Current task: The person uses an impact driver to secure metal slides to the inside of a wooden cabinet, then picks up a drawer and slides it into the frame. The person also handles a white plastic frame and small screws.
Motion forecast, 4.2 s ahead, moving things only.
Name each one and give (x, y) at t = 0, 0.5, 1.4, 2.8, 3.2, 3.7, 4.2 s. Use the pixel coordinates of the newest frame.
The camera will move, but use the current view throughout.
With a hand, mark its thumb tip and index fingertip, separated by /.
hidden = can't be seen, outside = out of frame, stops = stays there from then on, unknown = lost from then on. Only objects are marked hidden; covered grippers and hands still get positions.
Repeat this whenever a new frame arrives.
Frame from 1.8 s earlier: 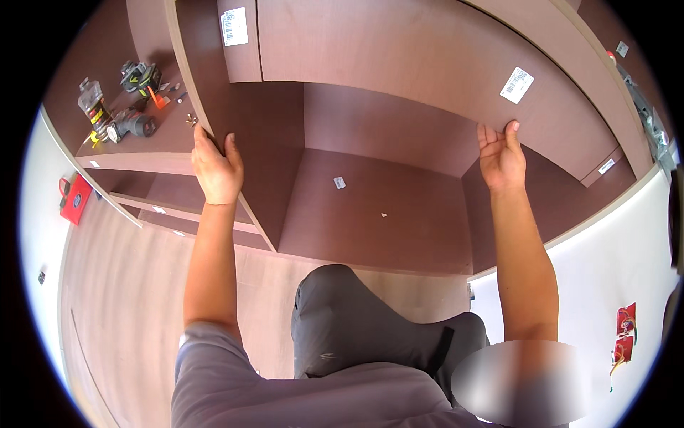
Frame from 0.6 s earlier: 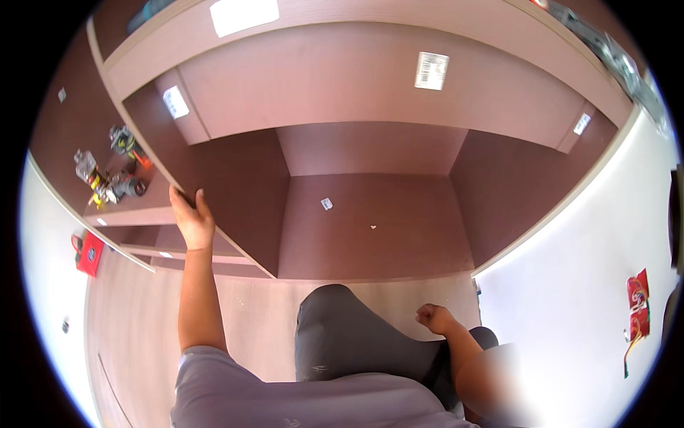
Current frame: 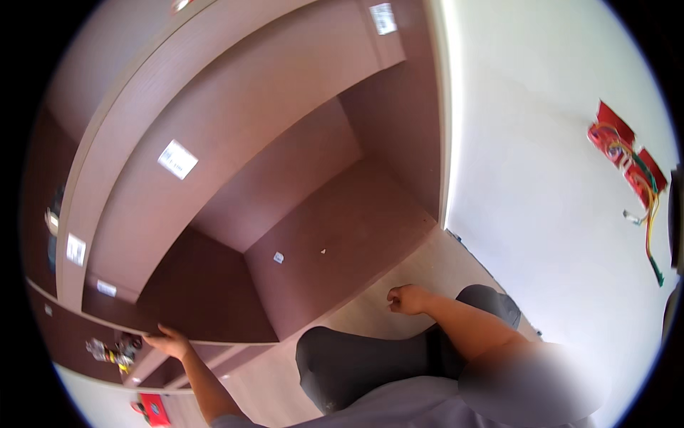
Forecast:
brown wooden drawer: (219, 126) (219, 126) (210, 122) (305, 193) (240, 146) (232, 129) (232, 129)
left hand: (157, 323)/(142, 332) (153, 324)/(139, 333) (168, 211)/(179, 203) (226, 385)/(226, 350) (332, 343)/(324, 331) (329, 345)/(331, 338) (313, 371)/(314, 366)
right hand: (389, 309)/(391, 300) (398, 307)/(399, 299) (399, 297)/(402, 294) (404, 289)/(407, 289) (400, 293)/(400, 289) (392, 310)/(393, 304) (386, 312)/(386, 304)

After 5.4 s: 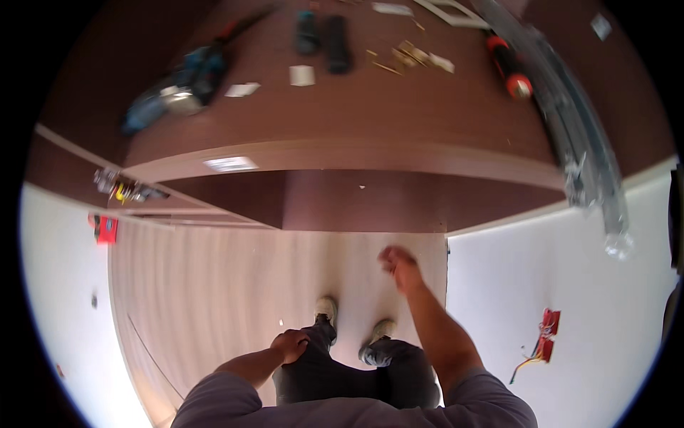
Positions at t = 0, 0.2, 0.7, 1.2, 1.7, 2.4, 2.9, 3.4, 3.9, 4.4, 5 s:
brown wooden drawer: hidden hidden (379, 173) (385, 235) (381, 248) (343, 205) (343, 205) hidden hidden hidden hidden
white plastic frame: (449, 11) (449, 11) (449, 11) (449, 11) (449, 11) (449, 11) (427, 7) outside (162, 313) (169, 269) (77, 203)
left hand: (306, 343)/(308, 339) (322, 372)/(318, 371) (264, 371)/(264, 367) (231, 345)/(234, 345) (217, 300)/(219, 302) (219, 323)/(221, 325) (249, 381)/(250, 381) (258, 385)/(261, 383) (216, 419)/(219, 416) (217, 409)/(219, 406) (149, 356)/(154, 355)
right hand: (392, 252)/(388, 249) (434, 166)/(423, 163) (419, 183)/(419, 177) (404, 311)/(410, 297) (383, 339)/(385, 331) (423, 101)/(428, 91) (426, 25)/(449, 11) outside (203, 344)/(190, 305) (173, 262)/(184, 273) (92, 190)/(85, 214)

